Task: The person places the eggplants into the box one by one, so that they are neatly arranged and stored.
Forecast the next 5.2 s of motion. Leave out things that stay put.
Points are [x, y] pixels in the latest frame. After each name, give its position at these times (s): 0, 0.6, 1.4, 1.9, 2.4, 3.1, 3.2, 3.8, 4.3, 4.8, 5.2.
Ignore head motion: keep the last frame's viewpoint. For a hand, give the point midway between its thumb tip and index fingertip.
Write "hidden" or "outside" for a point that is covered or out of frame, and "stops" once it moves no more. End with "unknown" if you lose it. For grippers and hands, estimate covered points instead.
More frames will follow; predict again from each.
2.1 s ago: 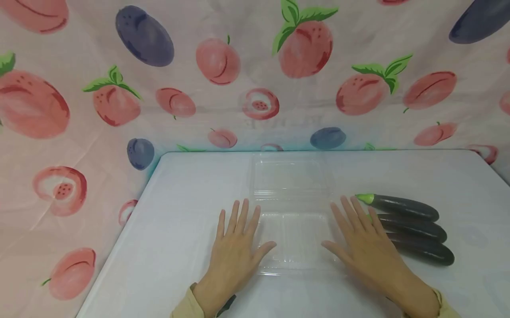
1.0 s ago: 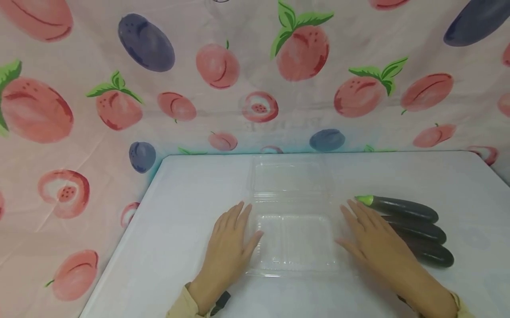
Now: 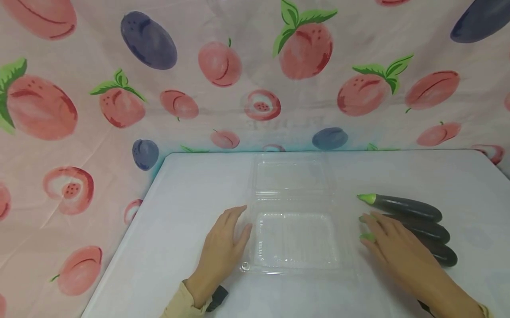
dark purple eggplant with green stem: [416, 248] [416, 248] [416, 248] [416, 247] [415, 247] [414, 242] [413, 241] [410, 232] [402, 223] [386, 215] [374, 210]
right hand: [361, 228] [372, 235] [374, 241] [373, 242] [374, 241] [373, 235] [373, 234] [371, 227] [365, 219] [354, 214] [343, 212]

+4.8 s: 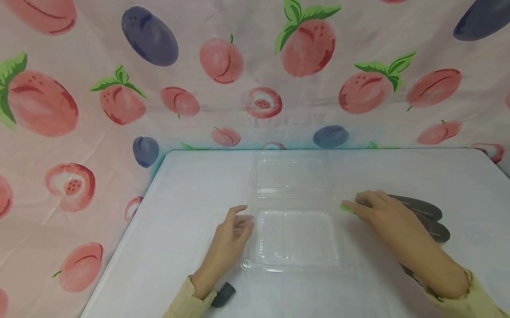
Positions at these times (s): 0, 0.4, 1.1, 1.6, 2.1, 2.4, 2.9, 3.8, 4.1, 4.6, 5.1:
dark purple eggplant with green stem: [387, 213] [375, 208] [359, 204] [347, 202] [337, 201] [331, 201] [319, 199] [302, 205] [300, 207] [300, 210] [301, 212]
right hand: [354, 212] [344, 209] [327, 205] [318, 205] [310, 205] [303, 207] [291, 208] [276, 214] stops

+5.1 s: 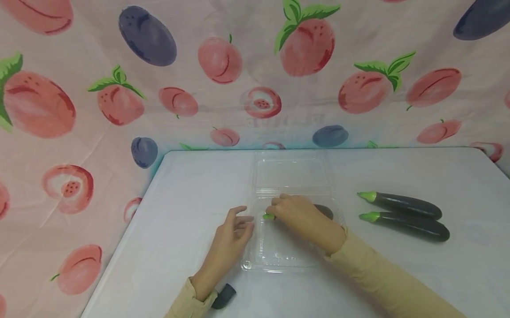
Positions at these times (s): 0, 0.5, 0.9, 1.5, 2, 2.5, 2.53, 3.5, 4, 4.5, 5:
right hand: [277, 218] [277, 218] [277, 219] [278, 219] [283, 217] [291, 216] [291, 216] [308, 213] [319, 210] [331, 206] [337, 208]

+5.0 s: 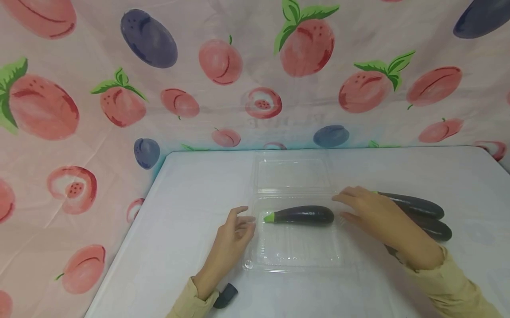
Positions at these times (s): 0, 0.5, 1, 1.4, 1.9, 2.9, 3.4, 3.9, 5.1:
dark purple eggplant with green stem: [410, 223] [410, 223] [410, 223] [410, 223] [410, 223] [410, 223] [408, 222] [406, 220] [395, 213]
right hand: [338, 207] [347, 207] [357, 210] [364, 211] [370, 216] [372, 220] [372, 217] [370, 216] [361, 209]

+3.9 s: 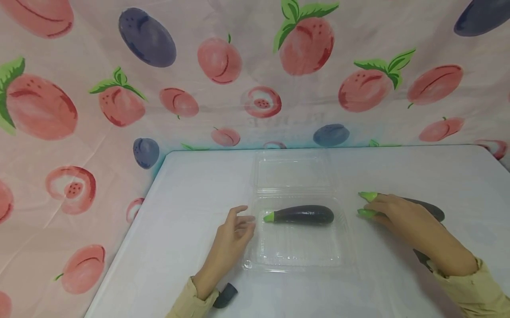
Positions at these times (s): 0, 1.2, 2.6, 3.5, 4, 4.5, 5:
dark purple eggplant with green stem: [406, 220] [395, 213] [370, 208] [352, 209] [343, 208] [336, 209] [329, 210]
right hand: [370, 216] [361, 208] [336, 205] [320, 208] [312, 208] [305, 209] [297, 212]

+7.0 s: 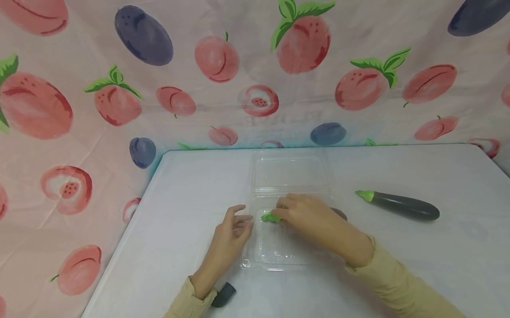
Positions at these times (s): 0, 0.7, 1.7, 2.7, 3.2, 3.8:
dark purple eggplant with green stem: [309, 217] [306, 220] [303, 225] [303, 228] stops
right hand: [278, 221] [276, 223] [276, 227] [277, 232] [277, 230] [279, 226]

